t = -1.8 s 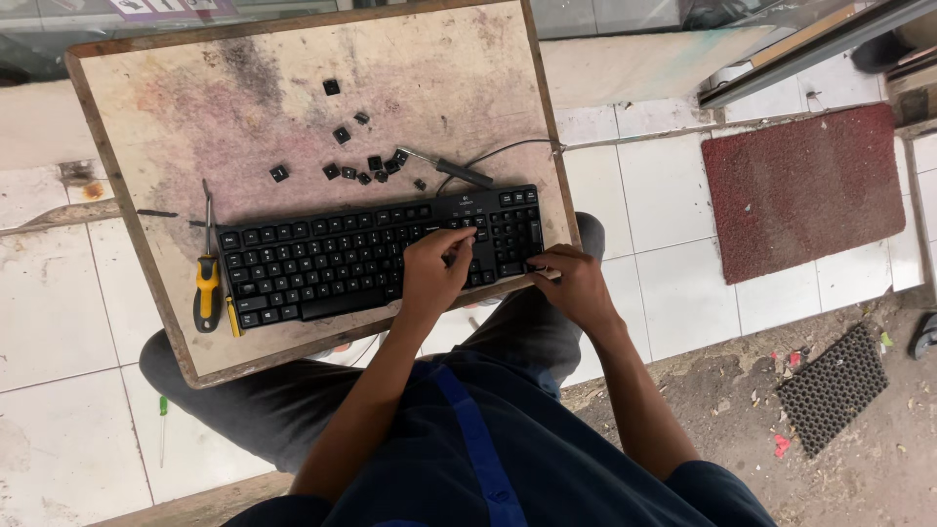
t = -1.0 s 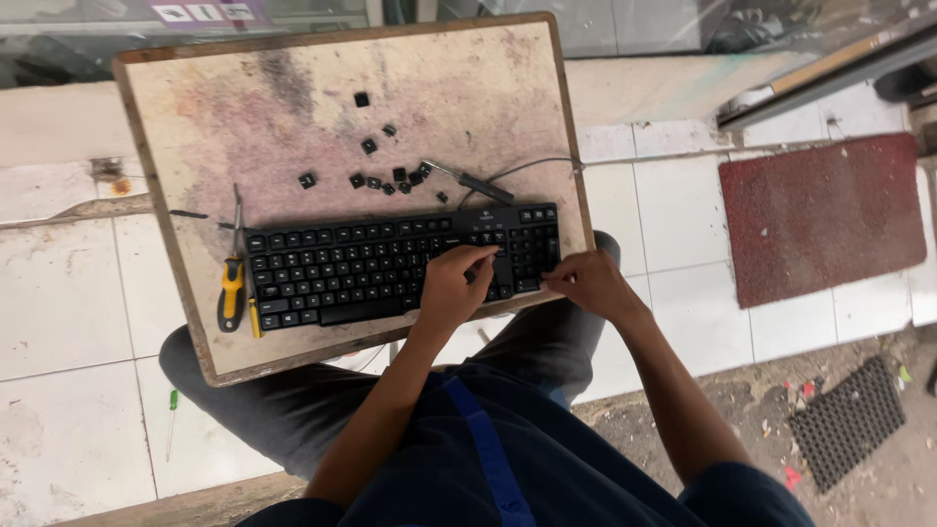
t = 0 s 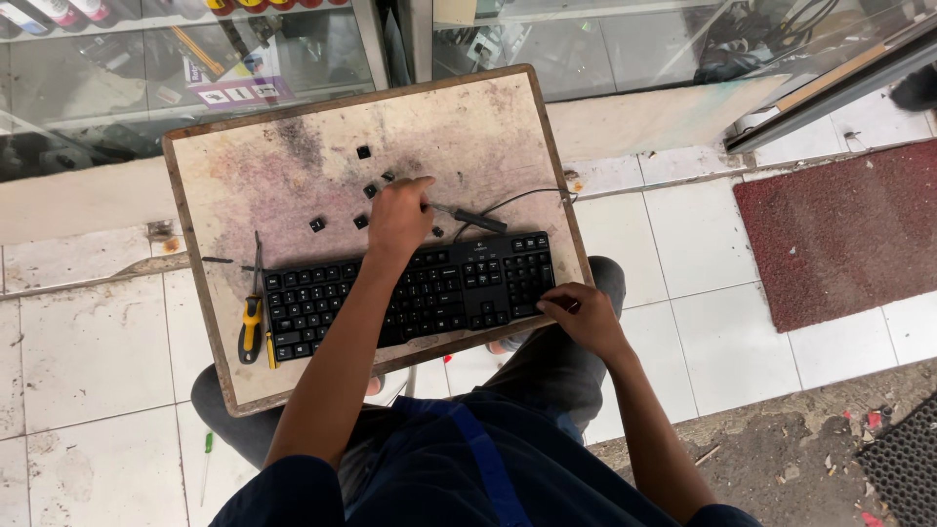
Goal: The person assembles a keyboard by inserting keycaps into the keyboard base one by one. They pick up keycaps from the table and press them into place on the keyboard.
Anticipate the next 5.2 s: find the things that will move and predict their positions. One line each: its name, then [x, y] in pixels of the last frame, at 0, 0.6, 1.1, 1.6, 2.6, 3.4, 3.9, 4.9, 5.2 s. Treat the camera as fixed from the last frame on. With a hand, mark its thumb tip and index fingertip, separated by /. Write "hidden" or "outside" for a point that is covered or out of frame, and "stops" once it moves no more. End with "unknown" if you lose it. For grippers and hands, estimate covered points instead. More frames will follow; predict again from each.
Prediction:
black keycap: [426, 205] [518, 293] [500, 260] [497, 271] hidden hidden hidden hidden hidden
left hand: [427, 207]/[434, 181] [518, 294]/[513, 282] [496, 265]/[499, 253] [490, 274]/[498, 266] [495, 280]/[503, 272] [516, 302]/[514, 285] [481, 278]/[490, 264] [514, 299]/[514, 305] [517, 298]/[513, 304]
right hand: [542, 305]/[542, 297] [518, 305]/[522, 284] [531, 297]/[525, 284] [521, 302]/[514, 297] [513, 303]/[510, 298] [516, 309]/[516, 296] [529, 300]/[523, 286] stops

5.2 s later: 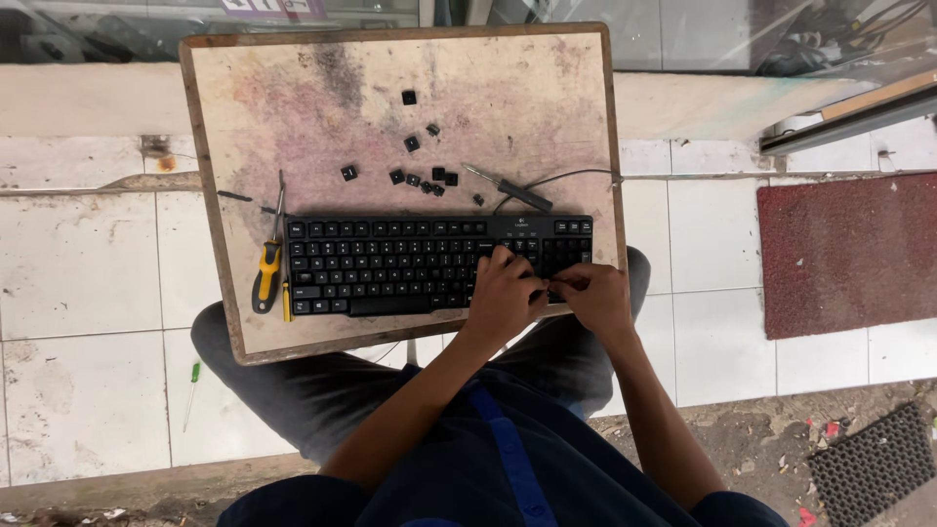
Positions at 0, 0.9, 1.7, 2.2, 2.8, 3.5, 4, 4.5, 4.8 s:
small black keycap: [477, 199] [477, 199] [477, 199] [477, 199] [519, 205] [553, 281] [553, 281] [556, 270] hidden
left hand: [551, 283]/[544, 286] [403, 198]/[404, 178] [444, 193]/[445, 188] [469, 185]/[455, 183] [519, 206]/[519, 210] [559, 295]/[556, 289] [544, 294]/[549, 289] [553, 271]/[551, 265] [555, 273]/[550, 264]
right hand: [557, 279]/[556, 272] [549, 263]/[550, 259] [549, 264]/[551, 264] [548, 263]/[551, 262] [573, 258]/[578, 241] [561, 292]/[557, 270] [560, 292]/[554, 270] [565, 273]/[558, 260] [562, 275]/[557, 265]

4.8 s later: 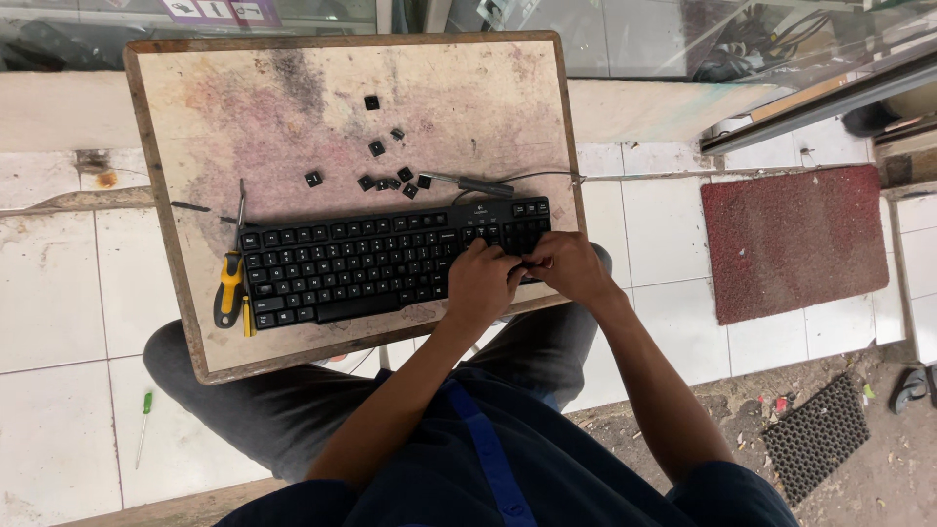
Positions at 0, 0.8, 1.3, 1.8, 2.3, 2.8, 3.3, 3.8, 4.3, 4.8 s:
left hand: [523, 269]/[518, 261] [525, 270]/[521, 260] [482, 236]/[484, 233] [367, 181]/[366, 165] [374, 180]/[372, 163] [391, 186]/[389, 177] [400, 133]/[395, 118] [411, 156]/[412, 149] [409, 181]/[412, 172] [413, 171]/[414, 158]

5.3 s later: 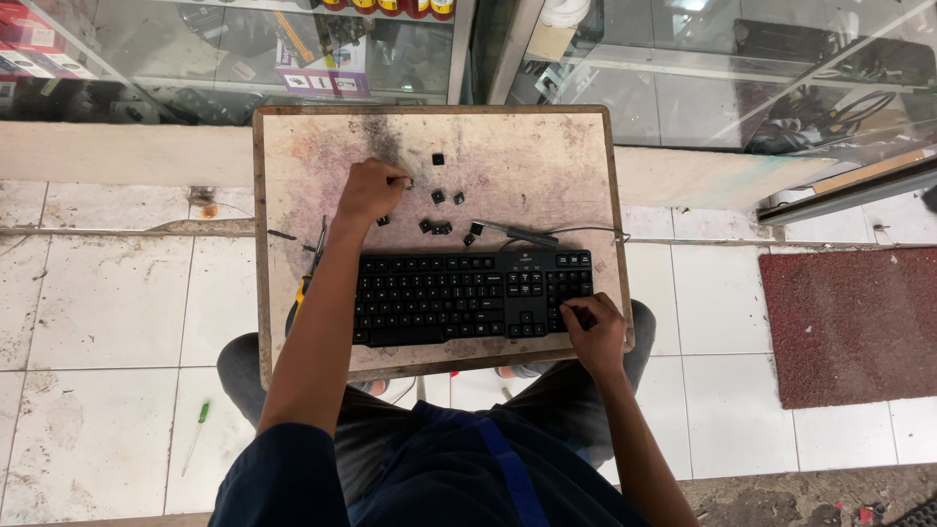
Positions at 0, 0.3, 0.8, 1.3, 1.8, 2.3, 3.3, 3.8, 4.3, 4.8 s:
black keycap: [476, 228] [476, 228] [476, 228] [476, 228] [476, 228] [478, 214] [482, 186] [477, 193] stops
left hand: [404, 180]/[410, 175] [401, 177]/[408, 172] [440, 169]/[445, 160] [431, 151]/[437, 152] [475, 208]/[466, 203] [475, 229]/[478, 223] [475, 193]/[493, 180] [471, 241]/[473, 227] [449, 206]/[457, 194] [435, 233]/[439, 213]

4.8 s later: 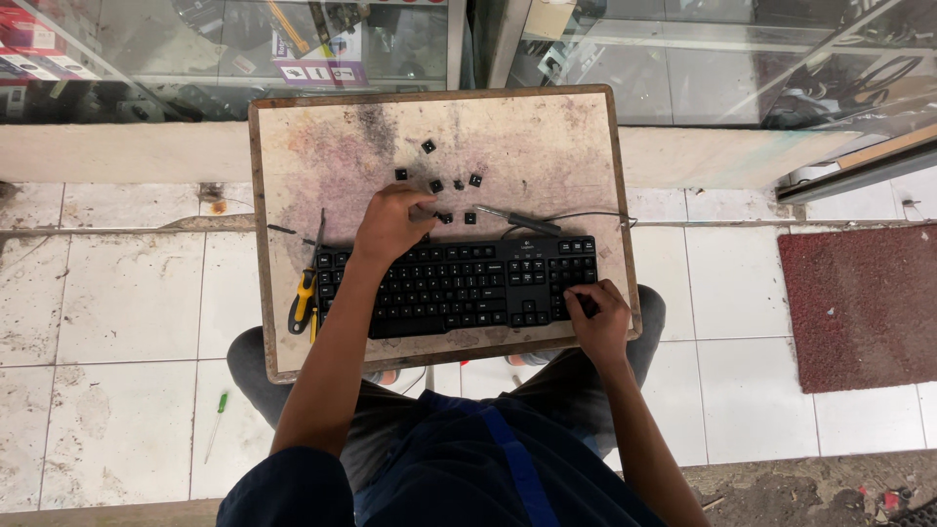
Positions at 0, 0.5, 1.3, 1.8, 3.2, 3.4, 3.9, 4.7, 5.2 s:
black keycap: [436, 186] [436, 186] [431, 180] [563, 272] [562, 266] [562, 270] hidden hidden hidden
left hand: [435, 221]/[437, 200] [428, 231]/[426, 217] [435, 184]/[436, 177] [554, 278]/[563, 260] [555, 269]/[564, 259] [558, 271]/[562, 266] [583, 291]/[580, 286] [584, 291]/[574, 294] [585, 302]/[576, 293]
right hand: [570, 291]/[571, 292] [570, 289]/[571, 290] [611, 283]/[602, 290] [581, 310]/[593, 286] [590, 301]/[585, 283] [588, 305]/[579, 288] [583, 304]/[580, 288] [588, 296]/[589, 288] [590, 295]/[590, 294]

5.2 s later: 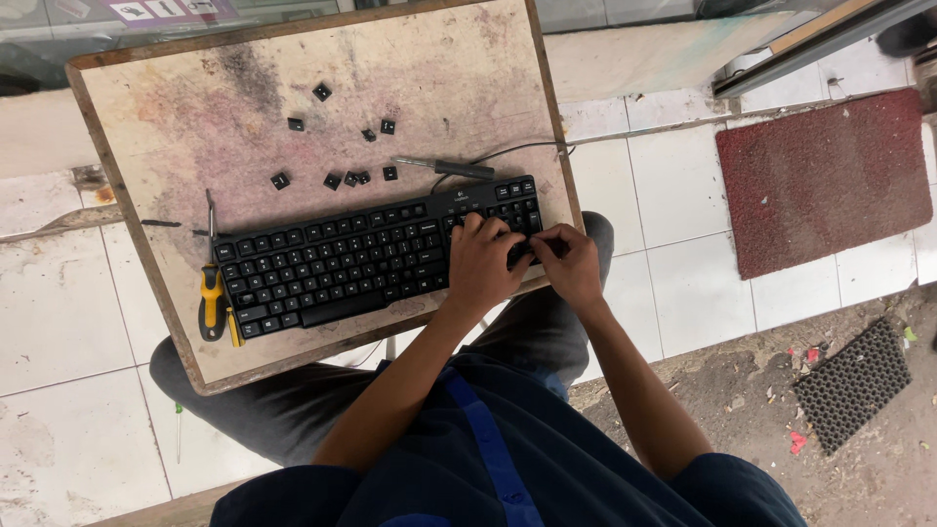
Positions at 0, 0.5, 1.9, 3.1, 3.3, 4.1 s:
left hand: [531, 250]/[521, 241] [491, 218]/[486, 211] [496, 209]/[492, 214] [258, 100]/[259, 79] [259, 139]/[268, 117] [301, 195]/[304, 162]
right hand: [536, 240]/[535, 238] [544, 239]/[541, 241] [493, 210]/[525, 172] [529, 201]/[539, 179] stops

